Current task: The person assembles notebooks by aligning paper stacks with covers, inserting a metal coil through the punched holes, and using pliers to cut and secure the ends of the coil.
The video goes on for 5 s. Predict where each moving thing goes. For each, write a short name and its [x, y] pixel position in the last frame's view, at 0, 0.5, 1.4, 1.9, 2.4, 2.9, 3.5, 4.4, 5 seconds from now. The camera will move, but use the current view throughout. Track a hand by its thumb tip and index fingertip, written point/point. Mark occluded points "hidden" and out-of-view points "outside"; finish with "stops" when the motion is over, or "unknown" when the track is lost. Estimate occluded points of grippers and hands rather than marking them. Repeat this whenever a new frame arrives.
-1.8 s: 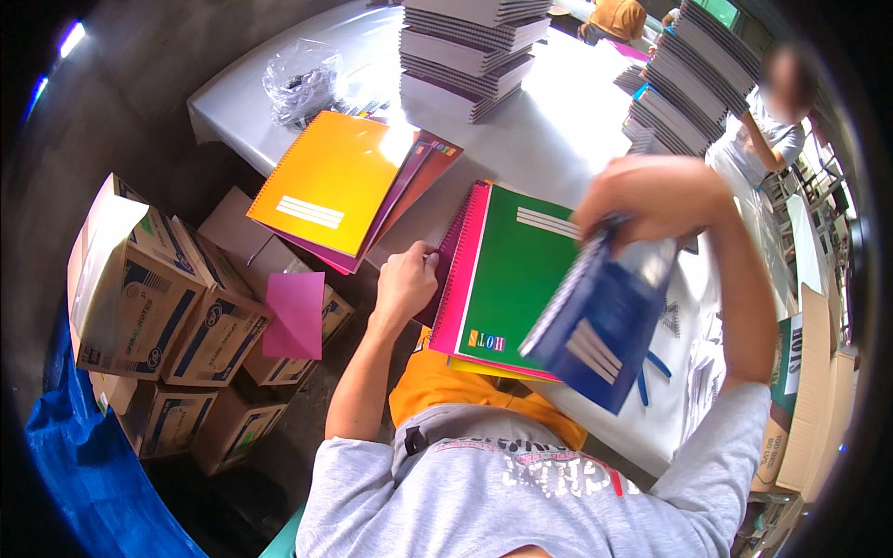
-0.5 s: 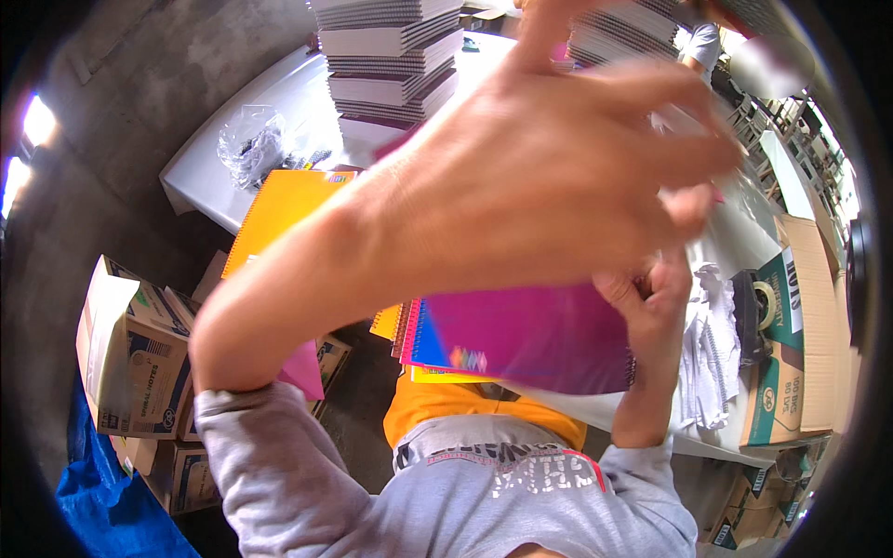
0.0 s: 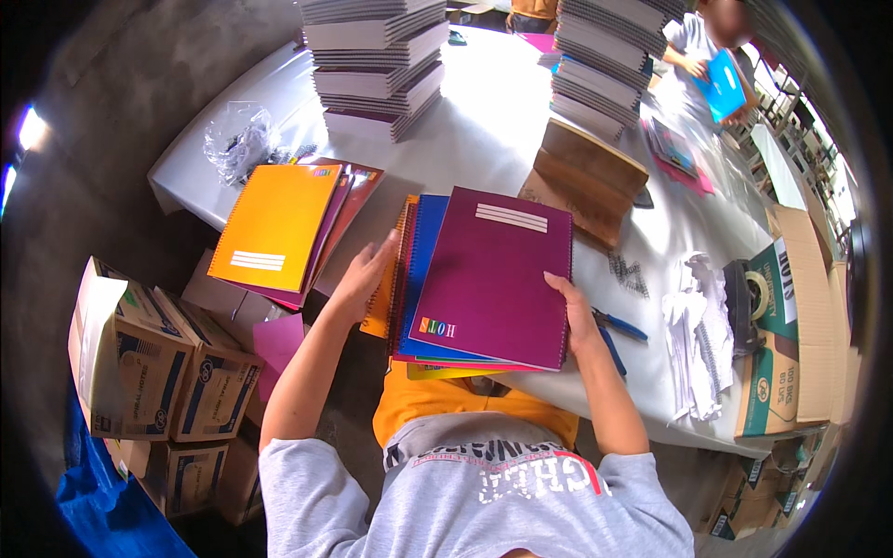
stack of spiral notebooks with purple cover: [481, 282] [482, 259] [472, 243] [480, 223] [461, 166] [479, 146] [466, 130] stops
stack of spiral notebooks with orange and blue covers: [286, 229] [286, 229] [286, 229] [286, 229] [286, 229] [286, 229] [269, 242] [370, 239] [512, 233]
left hand: [396, 239]/[379, 246] [415, 297]/[399, 247] [412, 304]/[404, 280] [424, 283]/[394, 238] [420, 232]/[376, 182] [438, 141]/[415, 140] [258, 198]/[250, 197] [310, 317]/[315, 296] [418, 280]/[427, 244]
right hand: [555, 275]/[541, 269] [541, 280]/[541, 257] [508, 310]/[511, 265] [493, 293]/[500, 259] [475, 239]/[489, 209] [479, 157]/[486, 166] [440, 208]/[440, 208] [442, 253]/[434, 226] [565, 295]/[603, 222]

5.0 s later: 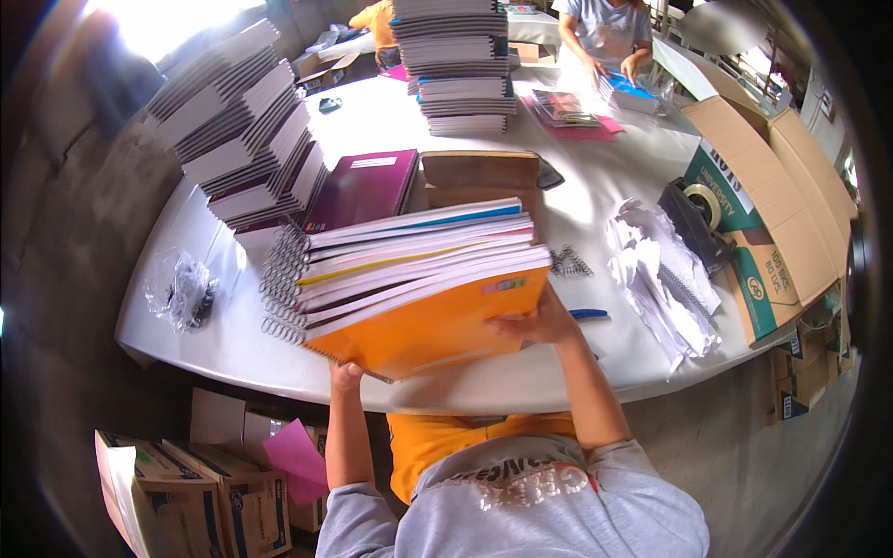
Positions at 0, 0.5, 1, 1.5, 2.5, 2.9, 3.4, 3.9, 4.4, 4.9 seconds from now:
stack of spiral notebooks with orange and blue covers: [416, 290] [413, 302] [456, 286] [394, 289] [387, 366] [387, 358] stops
blue-handled cutting pliers: [589, 317] [589, 317] [589, 317] [589, 317] [544, 316] [495, 309] [491, 313] [491, 312] [493, 305] [487, 309]
left hand: [359, 363]/[358, 325] [357, 373]/[356, 343] [332, 415]/[271, 327] [313, 387]/[323, 334] [396, 448]/[353, 445] [379, 446]/[347, 449] stops
right hand: [489, 325]/[503, 233] [476, 339]/[494, 244] [495, 326]/[500, 277] [434, 366]/[470, 288] [542, 342]/[547, 310] [509, 324]/[502, 295] [504, 327]/[498, 301] [505, 324]/[499, 304] [505, 311]/[505, 299] [499, 315]/[495, 299]

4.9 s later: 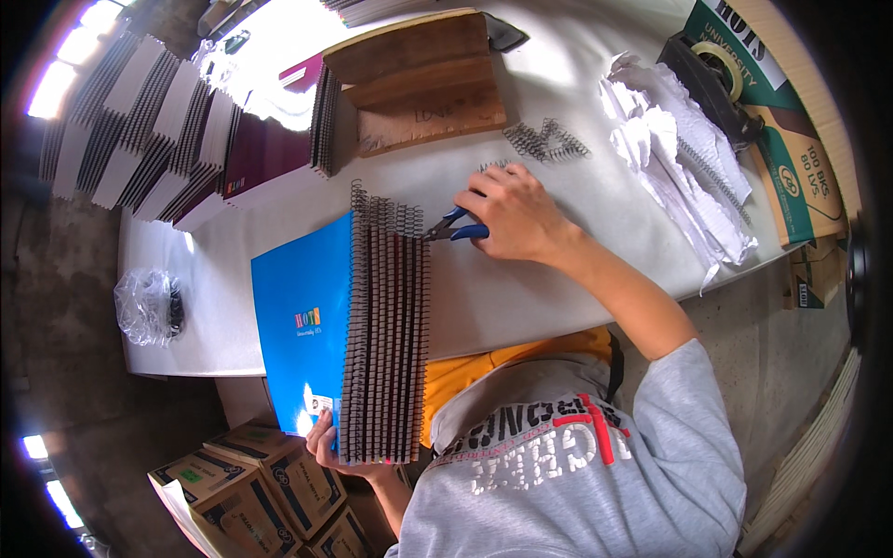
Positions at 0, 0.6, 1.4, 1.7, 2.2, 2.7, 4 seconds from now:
blue-handled cutting pliers: [455, 227] [446, 224] [437, 227] [436, 229] [427, 223] [423, 210] [415, 225]
left hand: [368, 423]/[332, 433] [367, 420]/[329, 432] [356, 422]/[327, 434] [361, 423]/[327, 433] [358, 427]/[326, 435] [353, 420]/[323, 432] [346, 433]/[311, 433]
right hand: [476, 226]/[467, 205] [468, 227]/[461, 203] [458, 227]/[450, 208] [460, 225]/[458, 214] [446, 227]/[440, 202] [442, 211]/[429, 183] [435, 227]/[426, 205]

